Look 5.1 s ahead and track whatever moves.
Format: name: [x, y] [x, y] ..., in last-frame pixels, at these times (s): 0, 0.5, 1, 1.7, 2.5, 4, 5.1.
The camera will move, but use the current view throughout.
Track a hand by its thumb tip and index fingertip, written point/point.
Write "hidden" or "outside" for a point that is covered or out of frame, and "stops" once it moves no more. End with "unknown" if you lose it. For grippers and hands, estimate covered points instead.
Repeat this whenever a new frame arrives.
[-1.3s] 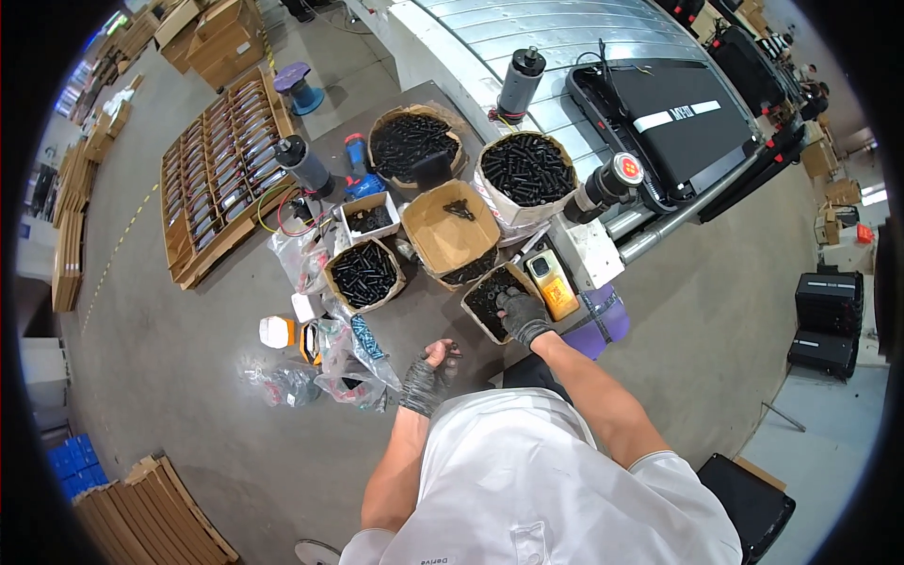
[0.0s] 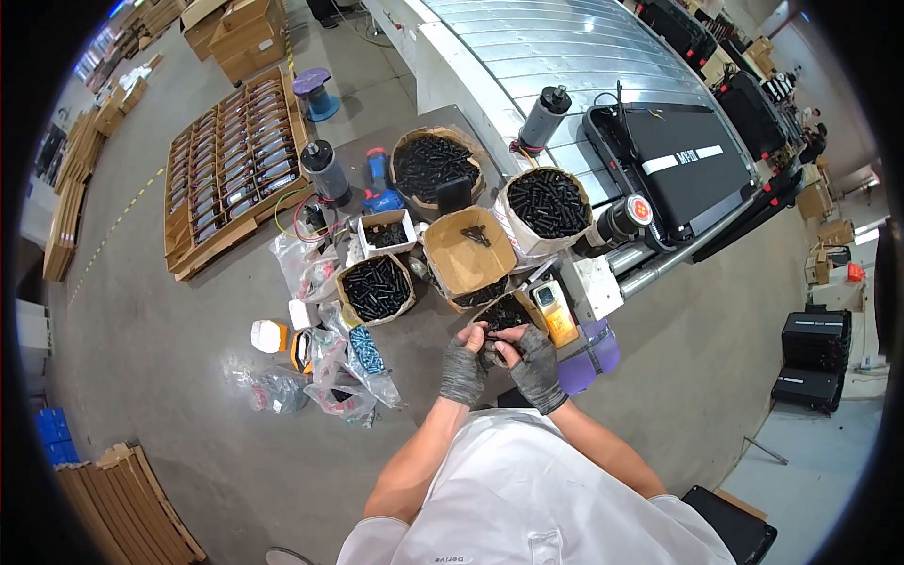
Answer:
black bolt: [489, 336] [489, 330] [490, 324] [488, 322] [487, 318] hidden hidden
left hand: [477, 328]/[484, 327] [473, 324]/[481, 322] [478, 324]/[486, 319] [487, 328]/[490, 313] [489, 328]/[483, 306] [386, 285]/[376, 283] [385, 303]/[380, 293]
right hand: [501, 345]/[500, 335] [505, 337]/[503, 327] [502, 330]/[501, 319] [497, 322]/[491, 313] [498, 317]/[491, 308] [538, 373]/[536, 369] [528, 355]/[527, 350]

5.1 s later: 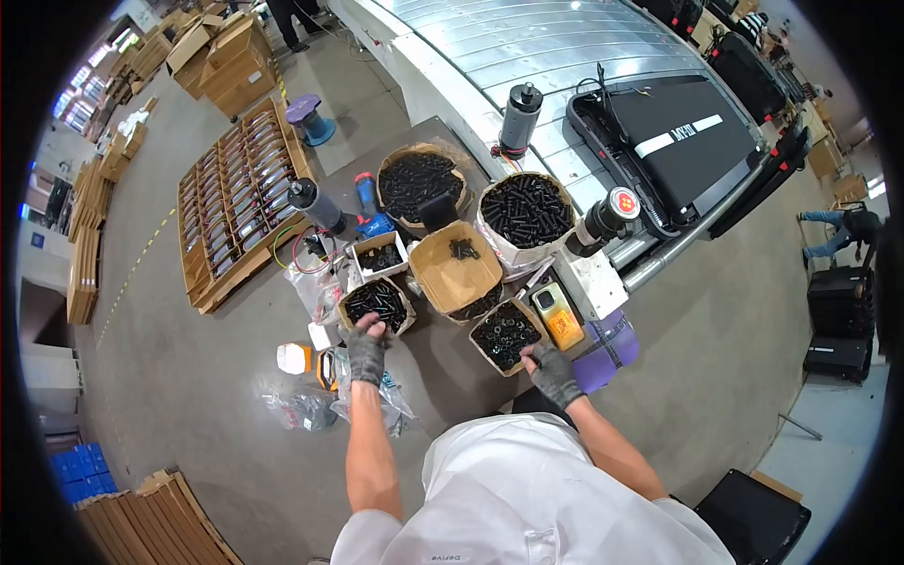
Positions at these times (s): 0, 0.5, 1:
black bolt: [377, 321] [439, 388] [446, 387]
left hand: [382, 324]/[378, 315] [447, 393]/[445, 385] [452, 389]/[453, 381]
right hand: [527, 362]/[527, 357] [500, 337]/[497, 324] [503, 331]/[503, 325]

